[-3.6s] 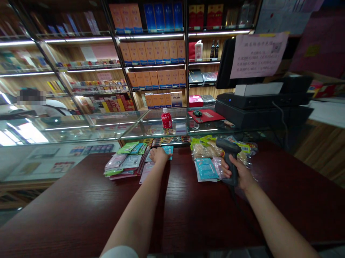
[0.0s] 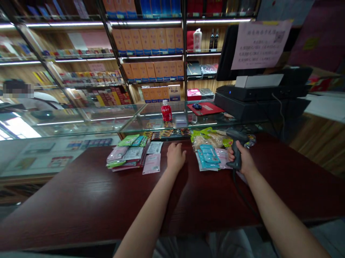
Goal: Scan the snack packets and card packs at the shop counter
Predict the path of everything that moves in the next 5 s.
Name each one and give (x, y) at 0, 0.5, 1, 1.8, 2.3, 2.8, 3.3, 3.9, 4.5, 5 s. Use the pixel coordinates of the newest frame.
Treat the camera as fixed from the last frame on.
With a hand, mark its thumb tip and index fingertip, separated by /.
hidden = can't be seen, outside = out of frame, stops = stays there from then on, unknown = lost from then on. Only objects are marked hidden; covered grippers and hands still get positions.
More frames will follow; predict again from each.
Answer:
dark gray barcode scanner: (237, 145) (236, 146) (236, 144) (233, 144) (237, 145) (230, 159) (232, 167) (249, 164) (254, 153) (255, 155)
white snack packet: (155, 148) (155, 147) (175, 145) (174, 141) (195, 139) (199, 142) (198, 143) (198, 141) (206, 148) (211, 151)
pink snack packet: (152, 163) (154, 163) (174, 161) stops
left hand: (184, 152)/(183, 146) (162, 154)/(162, 152) (181, 152)/(180, 150) (173, 143)/(170, 141) (191, 140)/(187, 137) (195, 143)/(192, 142) (193, 144)/(191, 142) (192, 142)/(189, 143) (212, 149)/(202, 148) (205, 153)/(203, 152)
right hand: (236, 141)/(232, 145) (235, 143)/(231, 146) (235, 142)/(230, 146) (231, 143)/(227, 145) (234, 142)/(230, 146) (223, 159)/(221, 158) (225, 172)/(226, 172) (243, 162)/(239, 164) (255, 151)/(246, 152) (255, 152)/(247, 153)

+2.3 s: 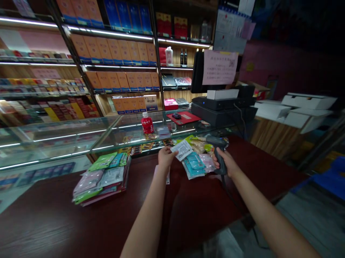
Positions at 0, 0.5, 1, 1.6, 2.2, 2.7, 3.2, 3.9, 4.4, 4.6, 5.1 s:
dark gray barcode scanner: (219, 150) (216, 164) (219, 171) (231, 166) (233, 155) (233, 157) (231, 157) (228, 161) (218, 179) (219, 179) (227, 169)
white snack packet: (182, 150) (186, 152) (184, 153) (184, 151) (192, 157) (197, 159) (200, 159) stops
pink snack packet: (162, 175) (162, 175) (162, 175) (162, 175) (162, 175) (162, 175) (169, 173) (174, 157) stops
left hand: (178, 152)/(174, 149) (182, 154)/(179, 154) (180, 155)/(178, 153) (180, 153)/(176, 155) (199, 157)/(189, 157) (193, 162)/(191, 161) (173, 176)/(161, 169) (176, 163)/(171, 162) stops
right hand: (216, 148)/(214, 152) (210, 166)/(208, 165) (214, 178)/(214, 177) (227, 165)/(223, 167) (233, 154)/(227, 155) (233, 154)/(227, 156) (230, 156)/(226, 157) (224, 161)/(222, 163) (213, 184)/(212, 184) (213, 185)/(212, 184) (224, 169)/(219, 171)

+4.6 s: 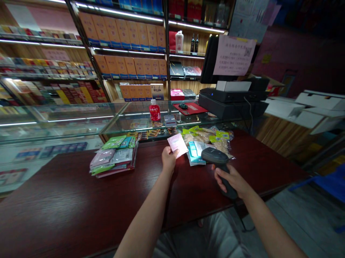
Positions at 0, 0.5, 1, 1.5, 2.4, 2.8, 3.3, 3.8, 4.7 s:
dark gray barcode scanner: (220, 165) (229, 157) (234, 146) (235, 146) (236, 146) (235, 147) (218, 154) (198, 164) (193, 162)
pink snack packet: (177, 145) (177, 145) (179, 143) (202, 143) (204, 146) stops
left hand: (180, 150)/(175, 149) (179, 148)/(174, 148) (179, 146)/(174, 148) (203, 143)/(199, 145) (207, 154)/(206, 148) (200, 153)/(198, 150) (181, 155)/(181, 150) (145, 154)/(146, 149) (109, 152)/(112, 148)
right hand: (215, 169)/(213, 170) (226, 157)/(221, 159) (235, 143)/(229, 146) (236, 143)/(230, 146) (237, 143)/(231, 146) (235, 145)/(229, 148) (212, 152)/(211, 153) (190, 164)/(192, 164) (187, 161)/(188, 162)

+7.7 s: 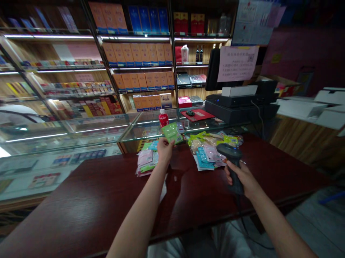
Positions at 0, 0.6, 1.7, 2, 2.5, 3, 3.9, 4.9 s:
dark gray barcode scanner: (232, 161) (230, 175) (251, 172) (261, 169) (265, 168) (257, 168) (234, 170) (223, 176)
green snack packet: (172, 133) (190, 145) (195, 147) (213, 149) (218, 151) (220, 151) (217, 153) (217, 153)
teal snack packet: (154, 145) (154, 145) (154, 145) (154, 145) (154, 145) (154, 145) (157, 145) (187, 148)
left hand: (174, 140)/(169, 143) (193, 153)/(188, 155) (195, 152)/(190, 154) (211, 152)/(205, 151) (215, 158)/(216, 155) (218, 160)/(220, 153) (160, 146)/(151, 147) (189, 156)/(183, 158)
right hand: (226, 162)/(225, 162) (222, 181)/(222, 179) (242, 171)/(241, 172) (252, 167)/(251, 169) (256, 166)/(255, 168) (249, 165)/(249, 168) (226, 171)/(226, 170) (216, 182)/(218, 180)

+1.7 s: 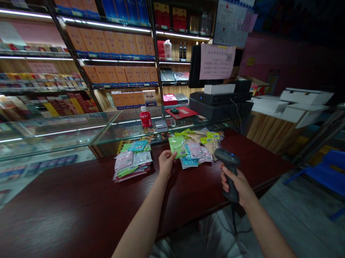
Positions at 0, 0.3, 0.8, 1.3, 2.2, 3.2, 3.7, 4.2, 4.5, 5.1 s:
dark gray barcode scanner: (230, 168) (239, 163) (242, 162) (235, 163) (215, 167) (205, 175) (203, 175) (214, 171) (225, 169) (227, 169)
green snack packet: (177, 147) (195, 148) (200, 149) (202, 149) (200, 151) stops
teal snack packet: (138, 145) (138, 145) (138, 145) (138, 145) (139, 147) (170, 149) (170, 150) (170, 150) (182, 150) (190, 151)
left hand: (178, 152)/(173, 154) (194, 150)/(188, 150) (198, 156)/(199, 153) (201, 157)/(203, 151) (141, 148)/(130, 149) (172, 157)/(167, 159) (171, 158)/(167, 161) (170, 157)/(167, 159) (181, 155)/(178, 157) (193, 158)/(189, 151)
right hand: (222, 168)/(222, 168) (231, 162)/(230, 164) (234, 161)/(233, 162) (228, 161)/(229, 163) (207, 169)/(208, 167) (198, 181)/(201, 179) (196, 182)/(199, 182) (207, 175)/(208, 174) (217, 172)/(217, 171) (220, 171)/(220, 170)

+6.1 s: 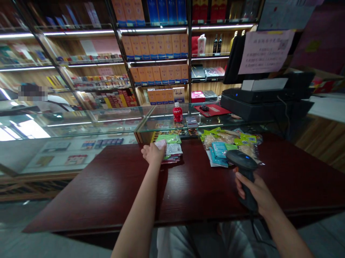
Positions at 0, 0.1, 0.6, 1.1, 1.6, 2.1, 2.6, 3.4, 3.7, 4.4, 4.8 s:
dark gray barcode scanner: (244, 172) (242, 172) (244, 172) (256, 172) (254, 175) (247, 175) (261, 167) (272, 159) (273, 159) (272, 159) (271, 162)
pink snack packet: (160, 145) (159, 146) (161, 140) (202, 143) (207, 142) (206, 142) (204, 141) (229, 142) (235, 144) (236, 148) (236, 148)
left hand: (165, 145)/(157, 146) (165, 146)/(155, 150) (162, 143)/(158, 144) (202, 142)/(200, 146) (211, 148)/(204, 147) (209, 147)/(203, 147) (206, 146)/(201, 147) (232, 146)/(227, 145) (238, 148)/(232, 145) (224, 145)/(223, 143) (185, 136)/(182, 135)
right hand: (235, 173)/(235, 171) (233, 173)/(233, 171) (234, 174)/(235, 172) (246, 172)/(245, 171) (245, 178)/(244, 177) (238, 179)/(239, 180) (253, 167)/(251, 167) (272, 157)/(264, 156) (273, 156)/(264, 157) (272, 157)/(263, 158) (269, 159)/(263, 159)

